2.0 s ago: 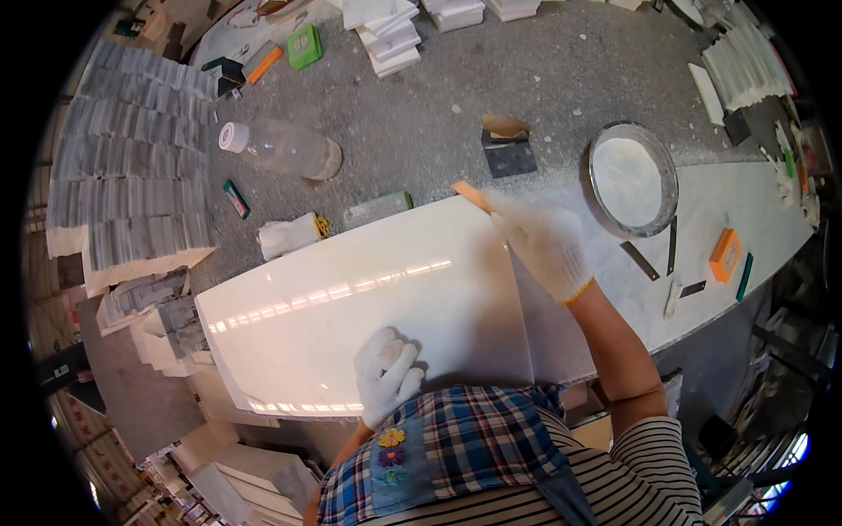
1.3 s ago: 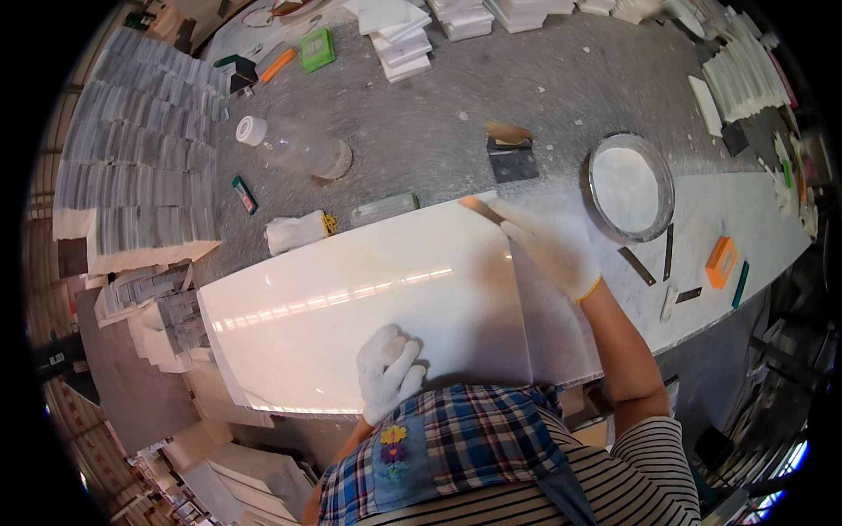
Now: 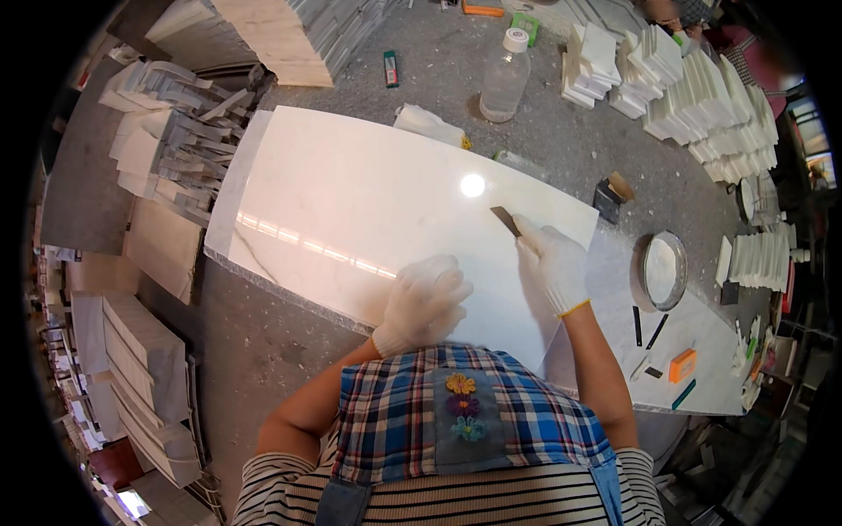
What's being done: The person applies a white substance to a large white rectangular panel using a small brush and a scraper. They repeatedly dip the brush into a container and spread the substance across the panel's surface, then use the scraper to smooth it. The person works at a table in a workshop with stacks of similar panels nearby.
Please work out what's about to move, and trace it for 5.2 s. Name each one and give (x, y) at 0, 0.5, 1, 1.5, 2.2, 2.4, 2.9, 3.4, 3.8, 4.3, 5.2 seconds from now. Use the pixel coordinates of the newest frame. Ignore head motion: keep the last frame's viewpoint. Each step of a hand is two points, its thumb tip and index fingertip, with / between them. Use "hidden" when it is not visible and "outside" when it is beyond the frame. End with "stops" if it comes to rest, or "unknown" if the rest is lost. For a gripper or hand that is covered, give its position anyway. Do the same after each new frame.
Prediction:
flat metal scraper blade: (508, 222) (505, 228) (525, 216) (515, 180) (454, 305) (458, 254) (454, 266) (422, 287) stops
small white glue bottle with nozzle: hidden hidden hidden hidden (426, 247) (436, 246) (461, 239) (468, 173) (469, 174) (472, 176) (445, 189)
left hand: (459, 303)/(457, 296) (456, 307)/(471, 285) (459, 299)/(455, 293) (447, 295)/(462, 273) (439, 283)/(443, 254) (451, 278)/(453, 272) (456, 279)/(467, 273) (425, 293)/(429, 285) (434, 294)/(433, 281) stops
right hand: (521, 242)/(517, 222) (522, 247)/(515, 223) (534, 234)/(536, 212) (510, 202)/(502, 207) (449, 293)/(445, 294) (464, 268)/(464, 248) (459, 258)/(455, 232) (475, 178)/(485, 181) (475, 176)/(484, 182) (480, 178)/(485, 183) (454, 193)/(462, 195)

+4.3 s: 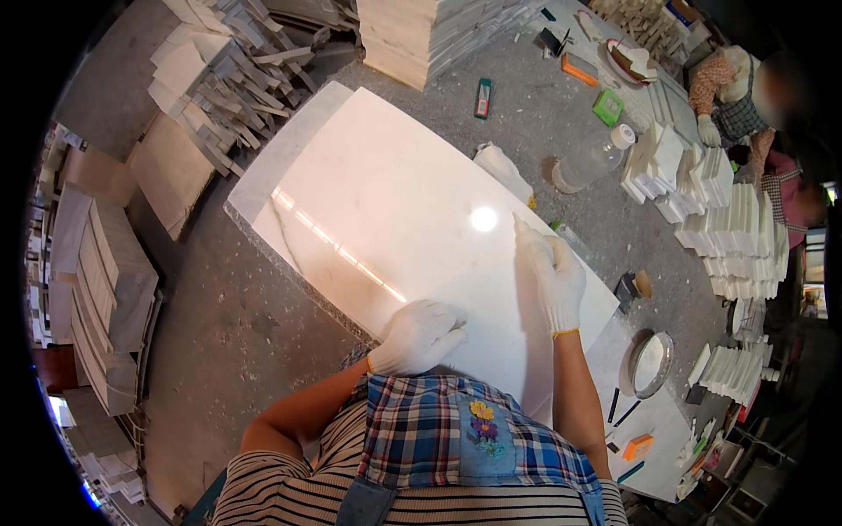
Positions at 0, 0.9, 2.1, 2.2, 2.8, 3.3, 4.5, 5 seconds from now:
flat metal scraper blade: (458, 326) (456, 326) (457, 327) (457, 326) (459, 326) (458, 325) (433, 327) (517, 275)
small white glue bottle with nozzle: (528, 235) (500, 239) (485, 231) (483, 238) (474, 250) (474, 249) (432, 303) (346, 220)
left hand: (462, 336)/(461, 322) (462, 335)/(460, 321) (461, 338)/(463, 320) (461, 338)/(464, 320) (463, 336)/(462, 320) (463, 336)/(461, 322) (444, 337)/(452, 324) (343, 255)/(355, 224)
right hand: (537, 242)/(535, 245) (510, 247)/(511, 249) (495, 243)/(500, 239) (494, 246)/(500, 242) (487, 261)/(492, 254) (486, 262)/(492, 256) (433, 347)/(433, 327) (502, 291)/(497, 290)

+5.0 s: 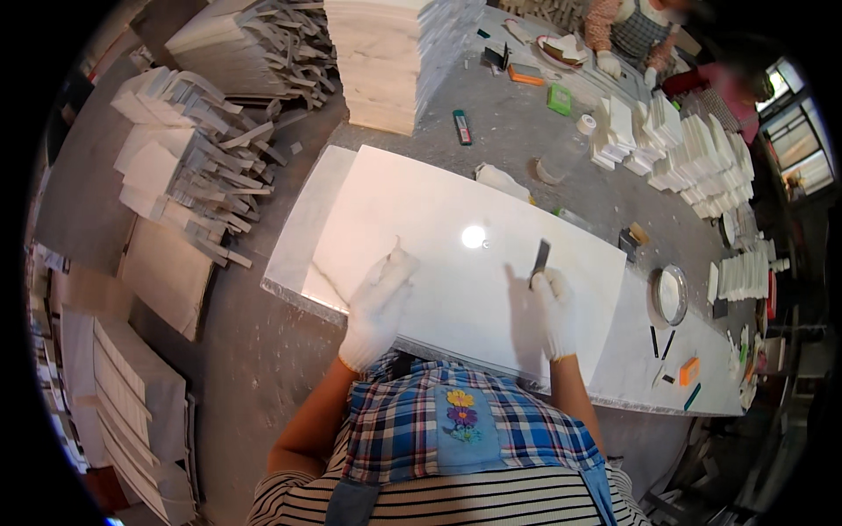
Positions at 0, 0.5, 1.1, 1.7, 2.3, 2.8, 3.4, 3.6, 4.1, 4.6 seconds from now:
flat metal scraper blade: (541, 260) (532, 180) (529, 171) (531, 225) (529, 222) (528, 227) (528, 233) (529, 231) (527, 228) (533, 223)
small white glue bottle with nozzle: (396, 260) (349, 229) (331, 218) (335, 217) stops
left hand: (401, 290)/(406, 261) (364, 244)/(352, 220) (347, 222)/(338, 212) (348, 221)/(342, 211) stops
right hand: (534, 277)/(529, 279) (528, 201)/(523, 199) (526, 191)/(521, 188) (532, 241)/(537, 233) (525, 242)/(535, 221) (523, 245)/(533, 223) (529, 250)/(532, 228) (530, 248)/(533, 227) (531, 244)/(530, 223) (540, 242)/(541, 219)

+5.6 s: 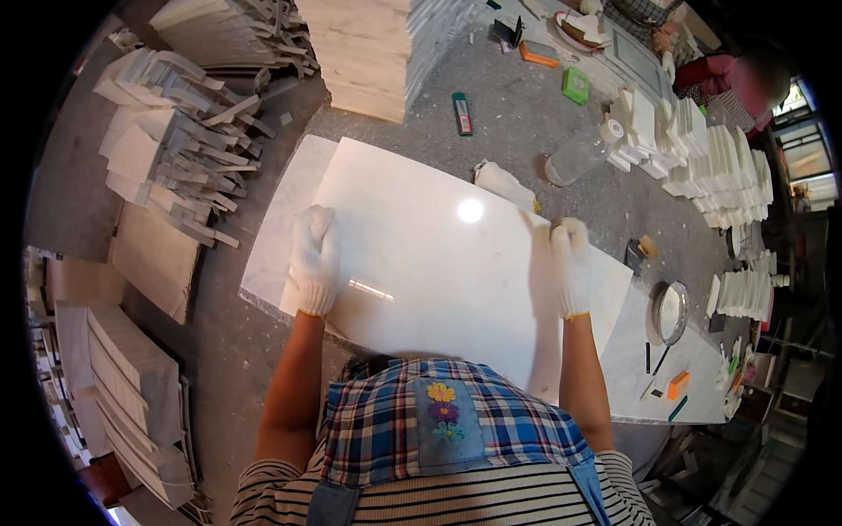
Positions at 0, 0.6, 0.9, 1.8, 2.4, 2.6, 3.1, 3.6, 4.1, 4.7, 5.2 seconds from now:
flat metal scraper blade: (555, 224) (487, 227) (488, 232) (499, 217) (465, 227) (527, 215) (442, 244) (516, 224) (532, 223) (494, 254) (489, 259)
right hand: (554, 230)/(552, 228) (512, 238)/(497, 219) (516, 242)/(497, 227) (500, 234)/(495, 230) (481, 239)/(477, 235) (524, 236)/(514, 236) (459, 258)/(451, 256) (516, 244)/(509, 242) (525, 242)/(517, 241) (507, 275)/(506, 252) (495, 283)/(499, 258)

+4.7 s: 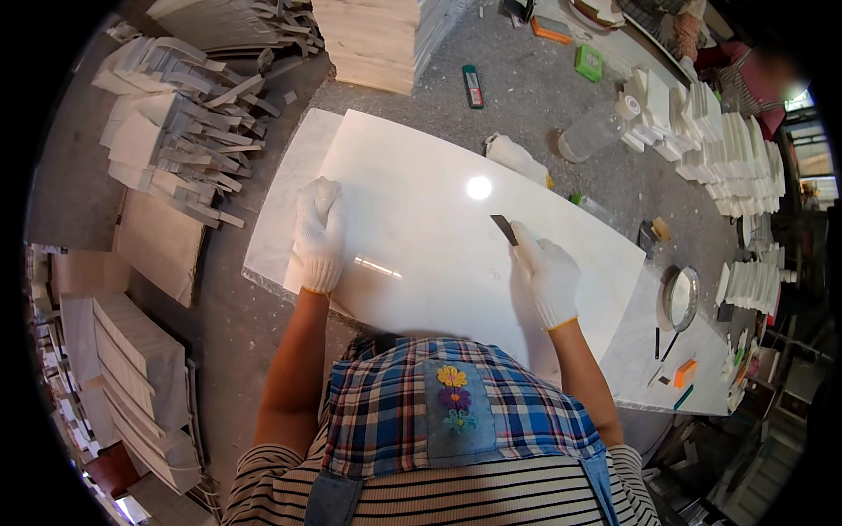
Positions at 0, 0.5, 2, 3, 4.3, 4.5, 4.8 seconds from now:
right hand: (519, 252)/(518, 228) (506, 260)/(511, 234) (509, 257)/(504, 230) (512, 250)/(500, 224) (504, 255)/(497, 230) (504, 256)/(500, 229) (513, 254)/(517, 231)

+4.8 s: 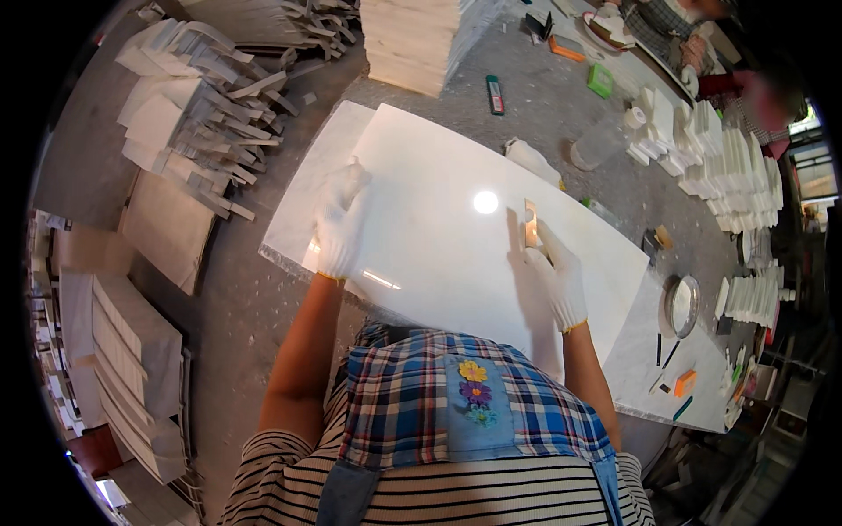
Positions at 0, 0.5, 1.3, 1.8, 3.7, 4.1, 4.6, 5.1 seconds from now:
flat metal scraper blade: (531, 225) (410, 246) (381, 251) (400, 232) (340, 188) stops
small white glue bottle with nozzle: (353, 178) (424, 280) (376, 285) (418, 255) (470, 176) (459, 168) (426, 160) (424, 159)
left hand: (368, 192)/(362, 174) (423, 297)/(433, 282) (388, 308)/(396, 276) (420, 274)/(423, 254) (360, 209)/(360, 199) stops
right hand: (529, 249)/(533, 230) (433, 278)/(427, 271) (403, 281)/(394, 269) (420, 278)/(421, 244) (481, 182)/(488, 193) (463, 174)/(468, 187) (429, 164)/(443, 174) (428, 163)/(442, 172)

